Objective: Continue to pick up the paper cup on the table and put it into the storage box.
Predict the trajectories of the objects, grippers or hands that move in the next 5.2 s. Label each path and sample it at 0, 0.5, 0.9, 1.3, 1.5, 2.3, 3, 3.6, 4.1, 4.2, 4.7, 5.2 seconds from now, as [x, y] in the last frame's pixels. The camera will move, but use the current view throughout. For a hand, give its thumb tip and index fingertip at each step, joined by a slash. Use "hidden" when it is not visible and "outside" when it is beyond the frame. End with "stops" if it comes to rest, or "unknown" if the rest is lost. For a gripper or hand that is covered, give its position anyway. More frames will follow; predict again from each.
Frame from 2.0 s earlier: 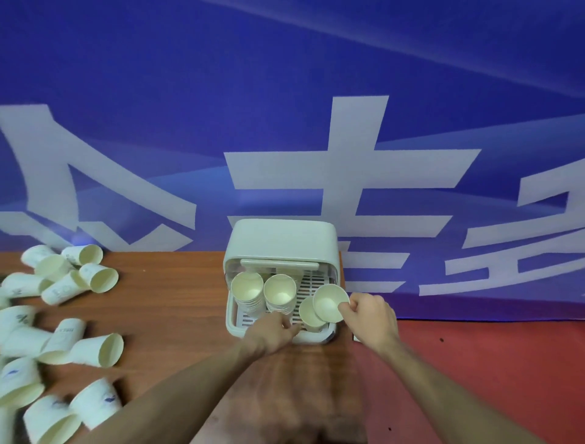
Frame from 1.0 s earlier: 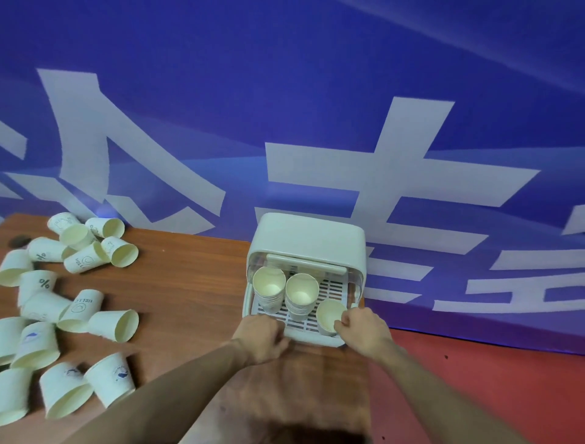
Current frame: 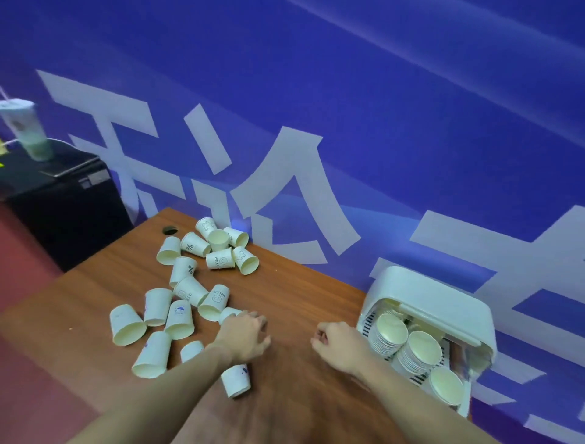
white paper cup with blue logo: [179, 320] [179, 320] [179, 320] [188, 313] [188, 309] [214, 311] [347, 350] [463, 383] [464, 386] [462, 386] [459, 389] hidden
white paper cup: [229, 316] [229, 316] [229, 316] [234, 322] [231, 319] [274, 320] [390, 378] [525, 430] [515, 428] [516, 427] [502, 394] [458, 377]
left hand: [270, 335]/[262, 327] [193, 315]/[184, 314] [174, 318]/[166, 317] [190, 317]/[172, 315] [193, 308]/[175, 307] [205, 299]/[194, 302] [338, 345]/[323, 351] [447, 376]/[438, 388] [448, 382]/[443, 394] [448, 382]/[442, 394] [445, 384]/[433, 395] [405, 388]/[386, 380]
right hand: [313, 338]/[318, 341] [249, 317]/[255, 323] [238, 316]/[248, 322] [236, 318]/[247, 326] [238, 321]/[244, 325] [279, 325]/[283, 328] [404, 390]/[420, 401] [546, 442]/outside [536, 436]/[536, 438] [535, 435]/[537, 438] [524, 410]/[545, 425] [477, 395]/[468, 391]

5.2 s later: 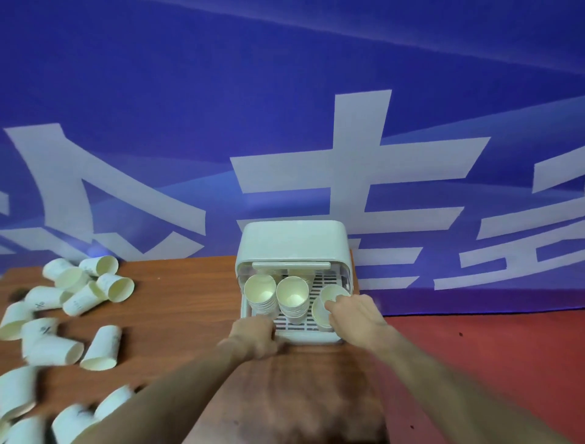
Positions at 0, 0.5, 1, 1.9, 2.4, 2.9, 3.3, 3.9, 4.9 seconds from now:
white paper cup with blue logo: [73, 424] [73, 424] [73, 424] [73, 424] [71, 427] [63, 420] [67, 409] [117, 384] [310, 311]
white paper cup with blue logo: [114, 403] [114, 403] [114, 403] [114, 403] [110, 419] [121, 413] [132, 377] [174, 356] [358, 312]
left hand: [284, 338]/[269, 338] [257, 342]/[245, 341] [224, 342]/[209, 343] [58, 425]/[41, 438] outside [60, 434]/outside [54, 404]/[40, 421] [98, 381]/[87, 396] [292, 313]/[284, 330]
right hand: [340, 312]/[335, 311] [318, 317]/[325, 309] [258, 326]/[275, 330] [117, 379]/[134, 373] [95, 413]/[99, 392] [114, 401]/[120, 390] [129, 374]/[136, 360] [172, 359]/[184, 354] [354, 314]/[366, 322]

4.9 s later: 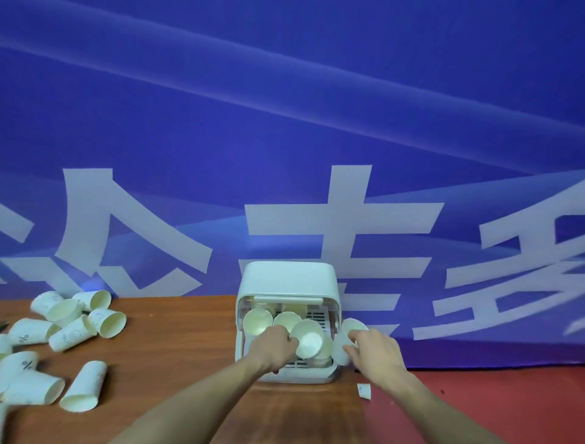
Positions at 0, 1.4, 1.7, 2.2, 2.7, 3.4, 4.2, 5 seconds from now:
white paper cup with blue logo: [348, 341] [345, 332] [327, 329] [319, 342] stops
left hand: [290, 341]/[284, 356] [304, 343]/[295, 356] [291, 348]/[282, 361] [281, 357]/[271, 369] [273, 356]/[264, 363] [175, 371]/[165, 371] outside unknown
right hand: [345, 342]/[356, 349] [349, 335]/[359, 343] [331, 335]/[339, 344] [327, 350]/[330, 353] [323, 349]/[322, 338] [215, 360]/[227, 355] [46, 402]/[67, 395] [74, 390]/[94, 383]

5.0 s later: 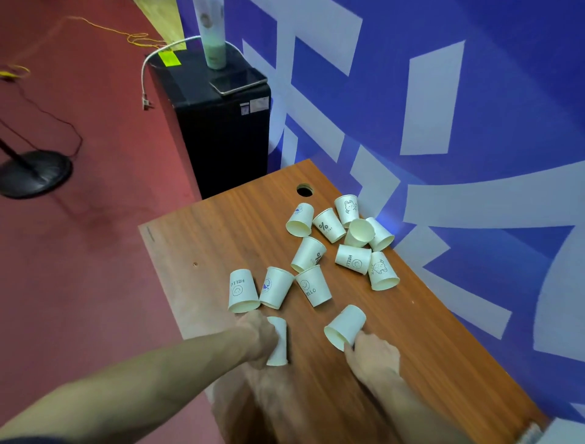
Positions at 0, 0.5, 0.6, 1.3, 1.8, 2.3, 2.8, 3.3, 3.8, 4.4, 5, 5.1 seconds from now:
white paper cup with blue logo: [282, 353] [292, 357] [308, 348] outside outside outside outside outside outside hidden hidden hidden
white paper cup with HELLO print: [345, 327] [357, 348] [365, 358] outside outside outside outside outside outside outside outside outside
right hand: [348, 337]/[357, 341] [380, 355]/[377, 361] [390, 365]/[387, 371] outside outside outside outside outside outside outside outside outside

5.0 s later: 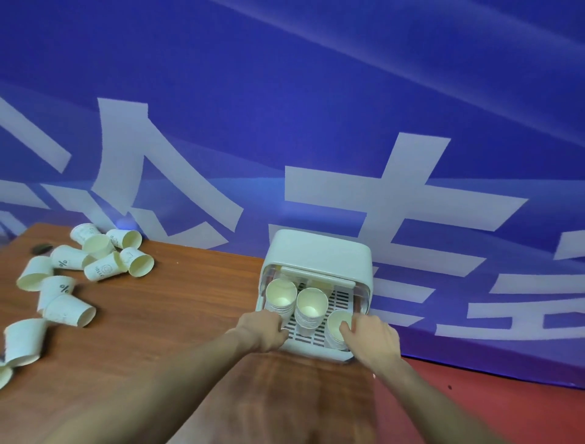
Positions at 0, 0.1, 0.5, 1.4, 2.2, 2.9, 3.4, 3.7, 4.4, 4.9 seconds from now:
white paper cup with HELLO print: [4, 375] [4, 375] [4, 375] [4, 375] [5, 372] outside [67, 322] [143, 312] [303, 316] [346, 314]
white paper cup with blue logo: [25, 341] [25, 341] [25, 341] [25, 341] [26, 343] [32, 323] [110, 300] [181, 300] [344, 323] [401, 327]
left hand: [286, 328]/[274, 333] [279, 327]/[268, 328] [214, 326]/[208, 316] outside outside outside [25, 323]/[18, 334] [114, 309]/[102, 324] [284, 315]/[276, 329] [327, 311]/[321, 322]
right hand: [347, 319]/[356, 331] [334, 319]/[343, 331] [260, 322]/[272, 324] [35, 334]/[56, 326] [12, 339]/[24, 319] [17, 321]/[30, 313] [94, 304]/[107, 303] [171, 306]/[182, 307] [341, 328]/[350, 333] [405, 330]/[410, 333]

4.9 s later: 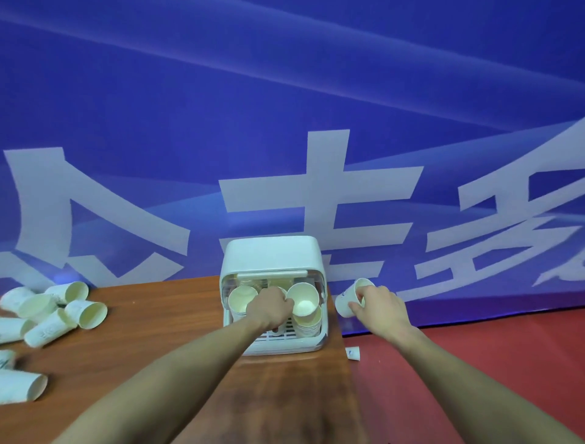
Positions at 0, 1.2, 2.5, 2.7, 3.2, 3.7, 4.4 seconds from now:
white paper cup with HELLO print: [303, 300] [301, 314] hidden hidden hidden hidden hidden
white paper cup with blue logo: [353, 298] [312, 295] [305, 306] [305, 306] [305, 294] hidden hidden
stack of white paper cups: [307, 322] [307, 322] [306, 317] [305, 317] [305, 306] hidden hidden
left hand: [285, 302]/[280, 313] [286, 303]/[273, 320] [295, 325]/[302, 323] [300, 326]/[310, 320] [300, 330]/[306, 321] [298, 316]/[313, 316] [295, 332]/[303, 334]
right hand: [354, 298]/[360, 299] [313, 302]/[321, 307] [313, 304]/[317, 303] [311, 310]/[308, 310] [310, 306]/[309, 301] [298, 291]/[306, 283] [306, 306]/[303, 301]

